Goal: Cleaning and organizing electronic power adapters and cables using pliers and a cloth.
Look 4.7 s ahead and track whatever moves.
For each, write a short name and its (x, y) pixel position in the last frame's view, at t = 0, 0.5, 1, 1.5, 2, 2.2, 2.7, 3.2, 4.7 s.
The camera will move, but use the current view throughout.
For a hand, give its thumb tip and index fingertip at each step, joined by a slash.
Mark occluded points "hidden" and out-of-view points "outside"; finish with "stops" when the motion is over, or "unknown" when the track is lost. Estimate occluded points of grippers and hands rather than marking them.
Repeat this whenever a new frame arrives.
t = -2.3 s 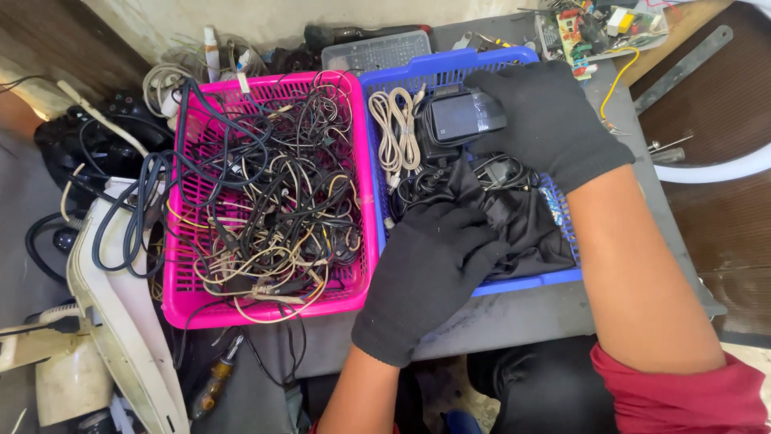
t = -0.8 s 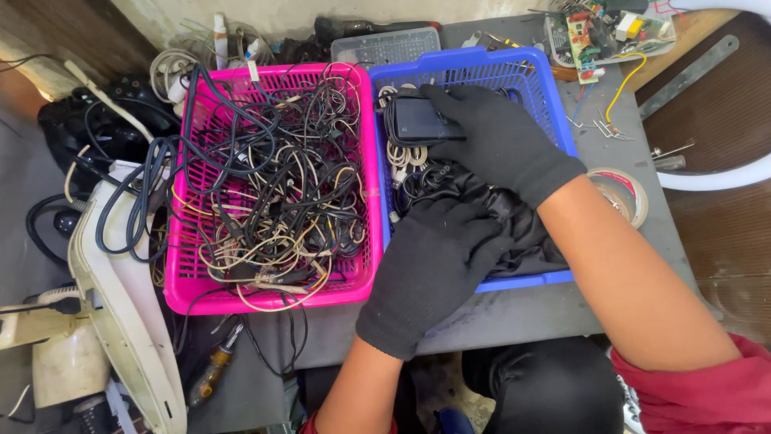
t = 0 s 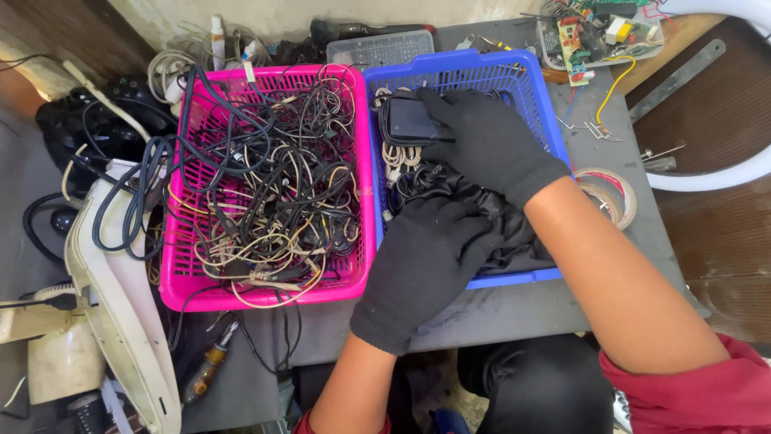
black cloth: (496, 221) (496, 219) (494, 225) (493, 226) (497, 219) (500, 218) (499, 224) (496, 219) (508, 236)
right hand: (428, 153)/(422, 93) (432, 143)/(425, 80) (410, 143)/(422, 73) (404, 146)/(395, 98) (445, 104)/(405, 99) (471, 63)/(418, 89) (425, 119)/(414, 114) (479, 64)/(440, 77) (447, 153)/(444, 123)

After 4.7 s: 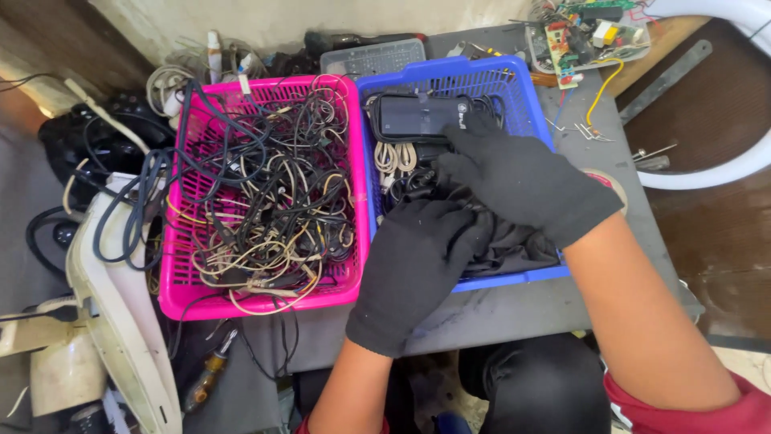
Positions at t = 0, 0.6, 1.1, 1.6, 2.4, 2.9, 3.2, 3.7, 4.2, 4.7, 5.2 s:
black cloth: (500, 235) (490, 220) (458, 214) (523, 152) (350, 197) (350, 195) (350, 196) (352, 195) (357, 194) (347, 197) (343, 199)
white and blue sticker scrap: hidden hidden hidden hidden (515, 218) (656, 135) (625, 143) (584, 153) (580, 147) stops
left hand: (484, 226)/(475, 221) (479, 224)/(476, 219) (402, 209)/(411, 162) (393, 190)/(398, 162) (392, 215)/(388, 223) (397, 212)/(398, 220) (400, 210)/(396, 206) (403, 210)/(401, 206) (405, 206)/(395, 218) (390, 214)/(388, 211) (390, 220)/(383, 228)
right hand: (440, 155)/(436, 126) (437, 136)/(427, 92) (463, 248)/(451, 182) (559, 161)/(536, 139) (509, 232)/(505, 215) (642, 140)/(642, 124) (608, 155)/(639, 145) (618, 135)/(689, 128) (608, 145)/(584, 137) (508, 139)/(504, 108) (435, 139)/(421, 74)

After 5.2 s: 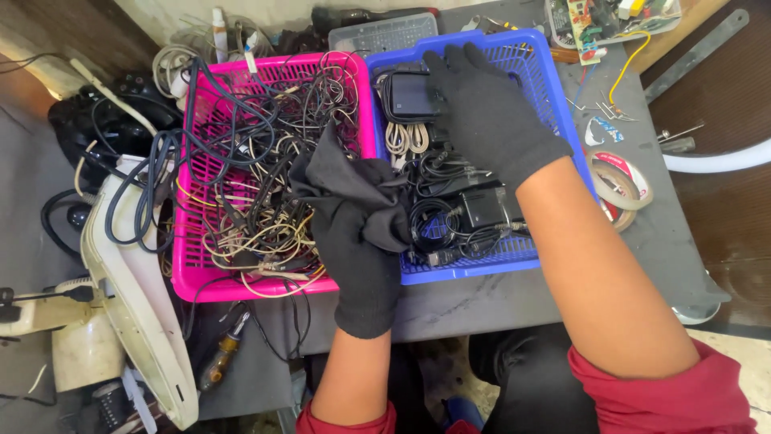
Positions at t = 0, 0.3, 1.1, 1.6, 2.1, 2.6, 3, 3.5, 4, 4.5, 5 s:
black BCA power adapter with wrapped cord: (435, 94) (433, 103) (476, 212) (464, 232) (491, 135) (485, 97) (481, 111) (489, 90) (506, 77) stops
left hand: (400, 208)/(393, 217) (394, 204)/(390, 209) (386, 196)/(387, 213) (388, 193)/(387, 191) (391, 196)/(394, 203) (390, 195)/(389, 198) (395, 198)/(390, 214) (397, 203)/(400, 223) (398, 198)/(392, 212) stops
right hand: (444, 124)/(431, 55) (431, 136)/(434, 87) (493, 247)/(459, 184) (476, 257)/(445, 198) (486, 183)/(490, 109) (492, 133)/(474, 72) (514, 123)/(468, 90) (498, 128)/(493, 60) (485, 107)/(528, 58) (482, 109)/(509, 52) (471, 114)/(522, 43)

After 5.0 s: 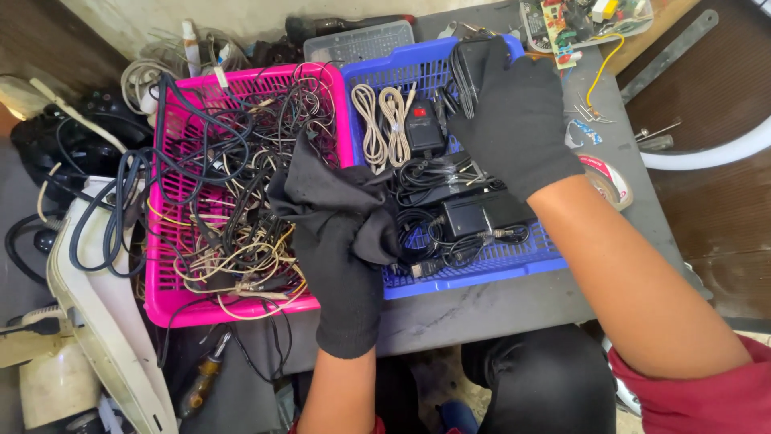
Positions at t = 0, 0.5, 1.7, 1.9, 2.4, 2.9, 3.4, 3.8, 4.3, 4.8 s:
black BCA power adapter with wrapped cord: (484, 78) (404, 111) (427, 99) (428, 95) (429, 120) (433, 102) (434, 113) (433, 108) (432, 112) (431, 115)
black cloth: (335, 198) (329, 198) (329, 199) (329, 198) (330, 198) (333, 194) (332, 199) (421, 181) (443, 193) (444, 194)
left hand: (376, 210)/(367, 227) (376, 214)/(370, 210) (375, 213)/(374, 231) (374, 211)/(370, 229) (378, 214)/(369, 234) (381, 215)/(376, 233) (377, 214)/(369, 214) (421, 206)/(415, 165) (436, 216)/(436, 191) (438, 217)/(432, 199)
right hand: (451, 120)/(498, 49) (387, 153)/(375, 71) (401, 125)/(431, 75) (403, 121)/(438, 72) (407, 108)/(447, 106) (406, 91)/(447, 87) (404, 97)/(422, 88) (431, 130)/(421, 85) (426, 123)/(425, 90) (428, 119)/(420, 91)

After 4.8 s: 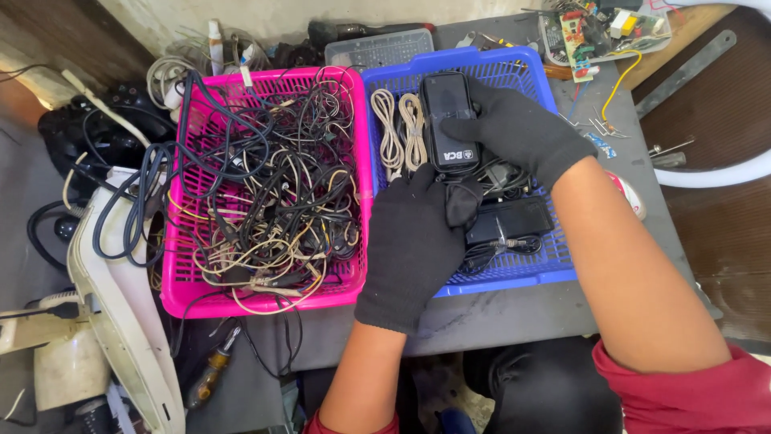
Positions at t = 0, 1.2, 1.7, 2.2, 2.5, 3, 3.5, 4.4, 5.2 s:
black cloth: (460, 199) (357, 189) (358, 186) (356, 187) (356, 185) (391, 176) (366, 176) (468, 168) (558, 157)
left hand: (454, 221)/(448, 203) (379, 203)/(385, 199) (376, 198)/(376, 217) (377, 200)/(391, 210) (379, 199)/(391, 197) (407, 196)/(410, 182) (358, 199)/(356, 163) (480, 220)/(445, 148) (435, 201)/(412, 152)
right hand: (448, 124)/(440, 96) (427, 133)/(431, 80) (453, 87)/(448, 56) (417, 130)/(426, 74) (415, 128)/(427, 73) (421, 162)/(396, 126) (386, 237)/(400, 141) (502, 164)/(501, 142) (541, 158)/(527, 131)

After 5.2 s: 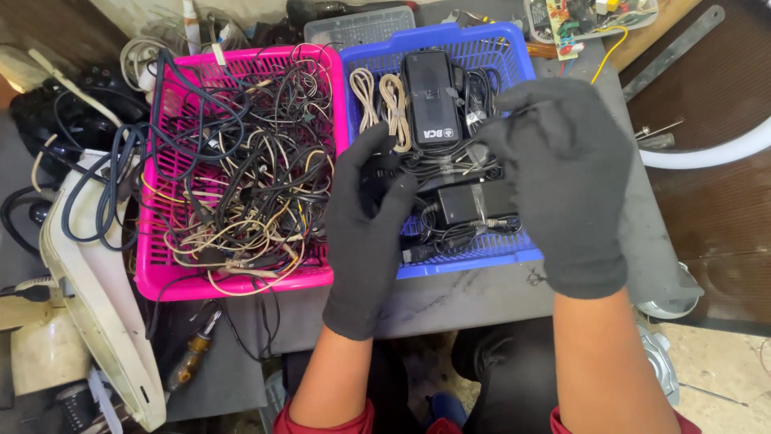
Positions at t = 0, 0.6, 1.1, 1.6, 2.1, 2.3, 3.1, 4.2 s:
black cloth: (530, 135) (533, 189) (570, 222) (524, 206) stops
thick dark blue-gray power cable: (141, 133) (141, 133) (141, 133) (141, 133) (141, 133) (141, 133) (135, 138) (146, 114)
left hand: (408, 183)/(383, 132) (378, 171)/(378, 144) (387, 173)/(395, 154) (416, 183)/(416, 161) (417, 187)/(416, 160) (415, 189)/(415, 163) (208, 160)/(195, 138) (262, 162)/(267, 146)
right hand: (513, 136)/(497, 108) (469, 184)/(478, 203) (440, 160)/(462, 105) (429, 186)/(408, 138) (421, 178)/(428, 95) (425, 188)/(414, 107) (391, 187)/(395, 111) (378, 183)/(380, 113)

